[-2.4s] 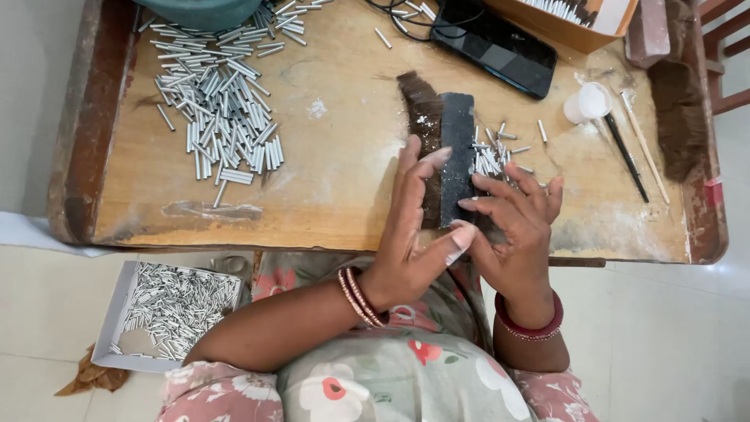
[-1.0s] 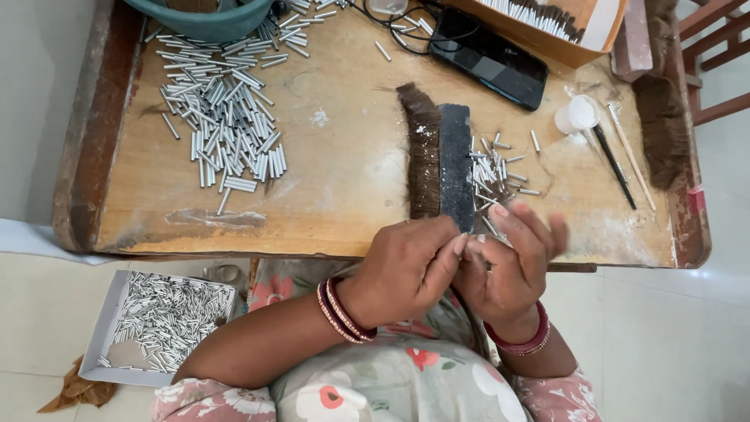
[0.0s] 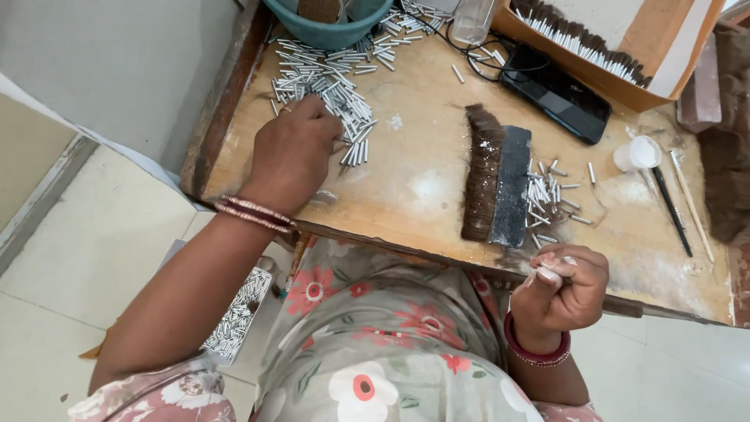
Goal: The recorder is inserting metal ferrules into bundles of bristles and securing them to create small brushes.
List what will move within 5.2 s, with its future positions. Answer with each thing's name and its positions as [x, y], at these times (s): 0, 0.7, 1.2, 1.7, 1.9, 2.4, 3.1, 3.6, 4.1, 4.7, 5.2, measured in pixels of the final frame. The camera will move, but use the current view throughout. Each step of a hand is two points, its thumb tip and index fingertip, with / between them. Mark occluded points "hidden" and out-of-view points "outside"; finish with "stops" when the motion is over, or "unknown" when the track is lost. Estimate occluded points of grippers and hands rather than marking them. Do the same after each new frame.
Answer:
small silver metal ferrule: hidden [528, 258] [530, 274] [524, 276] [521, 283] [516, 285] hidden hidden hidden hidden hidden
small tuft of brown bristles: [524, 260] [539, 268] [541, 283] [505, 264] [505, 273] [502, 275] hidden hidden hidden hidden hidden
left hand: [339, 145]/[336, 140] [513, 249]/[516, 247] [511, 261]/[516, 258] [507, 272]/[509, 263] [505, 280]/[506, 270] [501, 282]/[505, 273] [475, 245]/[486, 167] [444, 222]/[441, 178] [466, 250]/[461, 235] [511, 268]/[501, 267] [499, 274]/[495, 272]
right hand: [553, 266]/[559, 262] [552, 278]/[549, 269] [549, 286]/[564, 287] [527, 283]/[547, 283] [517, 287]/[541, 276] [508, 287]/[529, 285] [500, 253]/[514, 236] [472, 245]/[478, 243] [477, 244]/[482, 242] [515, 273]/[524, 264] [498, 291]/[510, 264]

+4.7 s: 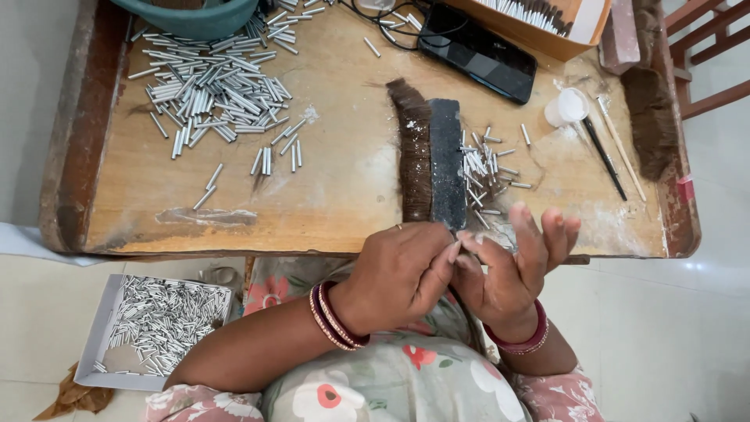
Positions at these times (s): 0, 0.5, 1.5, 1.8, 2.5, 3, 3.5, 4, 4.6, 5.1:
small silver metal ferrule: hidden hidden hidden hidden [478, 248] [473, 260] [472, 266] hidden hidden hidden
small tuft of brown bristles: [457, 238] [451, 252] [476, 244] [478, 240] [490, 256] [454, 249] [456, 257] hidden hidden hidden
left hand: [454, 252]/[445, 252] [442, 261]/[438, 259] [312, 139]/[307, 130] [345, 164]/[349, 154] [458, 241]/[464, 236] [456, 258]/[461, 247] [456, 265]/[459, 254] [429, 234]/[406, 157] [411, 220]/[376, 160] [404, 229]/[401, 210]
right hand: [463, 253]/[471, 241] [449, 274]/[457, 244] [504, 249]/[511, 240] [504, 249]/[508, 240] [498, 265]/[504, 252] [472, 277]/[504, 260] [472, 261]/[486, 262] [491, 206]/[509, 192] [430, 240]/[437, 230] [418, 219]/[425, 213]

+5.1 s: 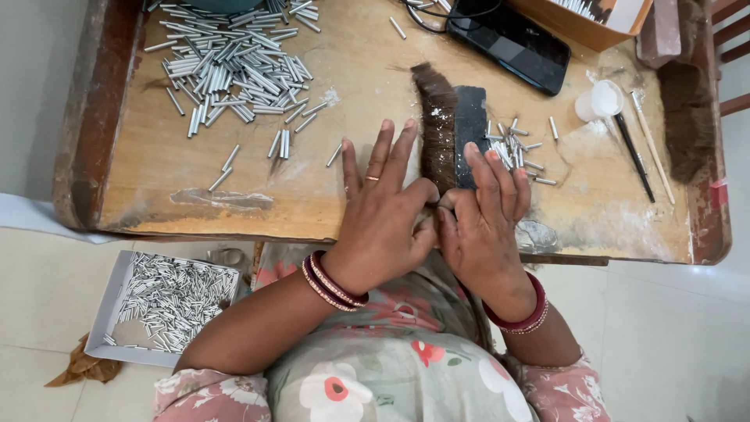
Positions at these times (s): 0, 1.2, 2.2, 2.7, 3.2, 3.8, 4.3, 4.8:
small silver metal ferrule: [334, 155] [334, 155] [493, 235] [495, 251] [490, 258] [489, 263] [483, 259] hidden
small tuft of brown bristles: hidden [476, 237] [505, 245] [504, 257] [470, 247] [475, 254] [469, 250] hidden
left hand: [426, 218]/[425, 199] [476, 246]/[468, 250] [479, 226]/[481, 223] [478, 245]/[485, 239] [473, 255]/[478, 248] [474, 262]/[481, 255] [468, 256]/[475, 252] [442, 237]/[460, 158]
right hand: [440, 209]/[448, 202] [477, 242]/[487, 240] [521, 254]/[516, 240] [505, 258]/[522, 258] [496, 264]/[518, 254] [482, 259]/[503, 261] [477, 261]/[498, 259] [491, 212]/[504, 186]

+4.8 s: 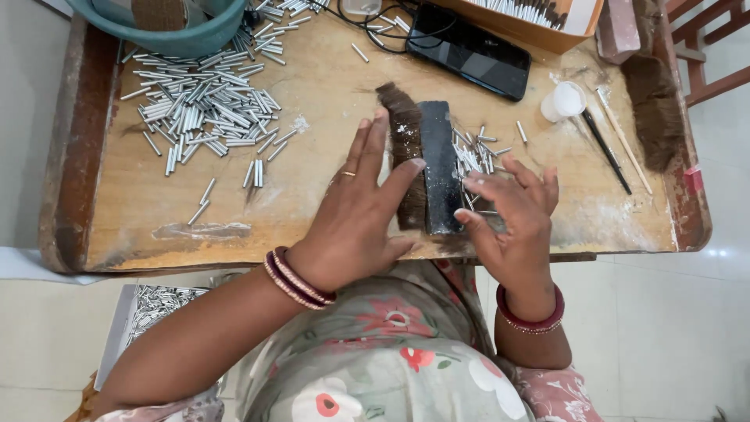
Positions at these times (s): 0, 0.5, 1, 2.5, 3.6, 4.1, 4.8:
small silver metal ferrule: [277, 151] [277, 151] [277, 151] [277, 151] [467, 244] [461, 252] [460, 269]
small tuft of brown bristles: hidden hidden hidden [444, 244] [481, 249] [445, 243] [441, 259]
left hand: [413, 242]/[420, 164] [424, 219]/[408, 155] [385, 230]/[379, 187] [417, 242]/[415, 234] [451, 237]/[455, 232] [445, 252]/[451, 243] [440, 267]/[448, 256]
right hand: [458, 213]/[468, 187] [439, 220]/[447, 202] [412, 219]/[422, 225] [468, 249]/[472, 245] [491, 258]/[494, 245] [452, 278]/[484, 247] [453, 269]/[473, 263]

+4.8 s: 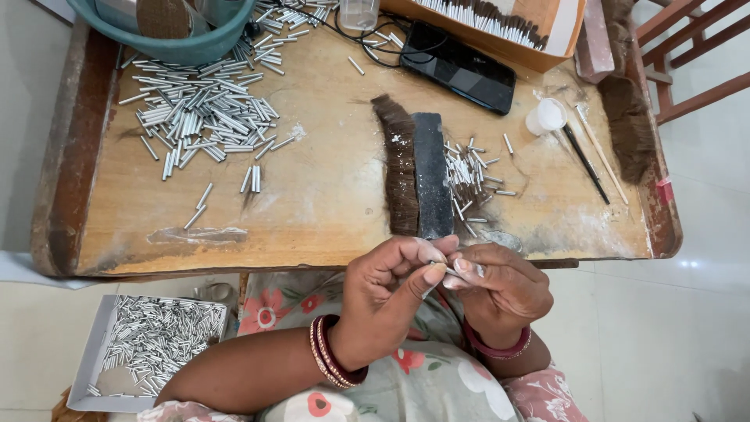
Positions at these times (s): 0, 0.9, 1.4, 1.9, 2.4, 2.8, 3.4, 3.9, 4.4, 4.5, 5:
small silver metal ferrule: [282, 143] [282, 143] [282, 143] [282, 143] [282, 143] [282, 143] hidden hidden [457, 241] [461, 243] [467, 258]
small tuft of brown bristles: hidden hidden hidden [432, 228] [439, 244] [438, 255] [450, 241] [459, 240] [471, 247] [474, 250] [478, 264]
left hand: [433, 270]/[440, 259] [412, 229]/[393, 161] [390, 240]/[390, 212] [396, 240]/[391, 214] [435, 257]/[426, 256] [423, 258]/[416, 259] [316, 158]/[320, 146] [287, 129]/[288, 115] [443, 235]/[446, 231] [445, 238]/[450, 233] [450, 255]/[456, 249]
right hand: [445, 272]/[464, 266] [432, 233]/[444, 225] [408, 225]/[413, 228] [441, 230]/[447, 229] [443, 247]/[445, 249] [441, 279]/[445, 236] [479, 246]/[483, 233] [481, 244]/[488, 235] [484, 259]/[484, 246] [488, 259]/[487, 248] [476, 262]/[493, 263]

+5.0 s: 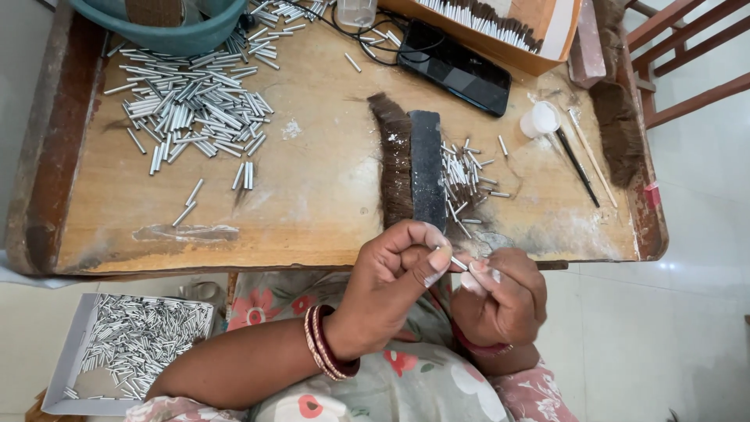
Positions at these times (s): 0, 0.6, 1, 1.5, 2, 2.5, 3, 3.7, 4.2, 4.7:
small silver metal ferrule: [458, 263] [456, 273] [454, 280] [448, 275] hidden hidden hidden hidden hidden hidden
small tuft of brown bristles: [468, 268] [433, 262] [435, 269] [430, 265] hidden hidden hidden hidden hidden hidden
small tuft of brown bristles: hidden hidden hidden hidden hidden hidden hidden [440, 246] [425, 251] [442, 249]
left hand: [440, 259]/[446, 253] [437, 272]/[438, 262] [433, 278]/[440, 271] [431, 272]/[434, 264] [397, 239]/[404, 189] [363, 228]/[349, 166] [383, 242]/[382, 211] [428, 259]/[415, 257] [421, 260]/[415, 265] [243, 174]/[248, 167]
right hand: [466, 266]/[483, 267] [449, 277]/[479, 265] [457, 270]/[468, 275] [438, 270]/[455, 272] [435, 226]/[440, 212] [423, 238]/[435, 231] [402, 224]/[407, 230] [440, 261]/[453, 250] [423, 255]/[432, 253] [469, 254]/[476, 244]

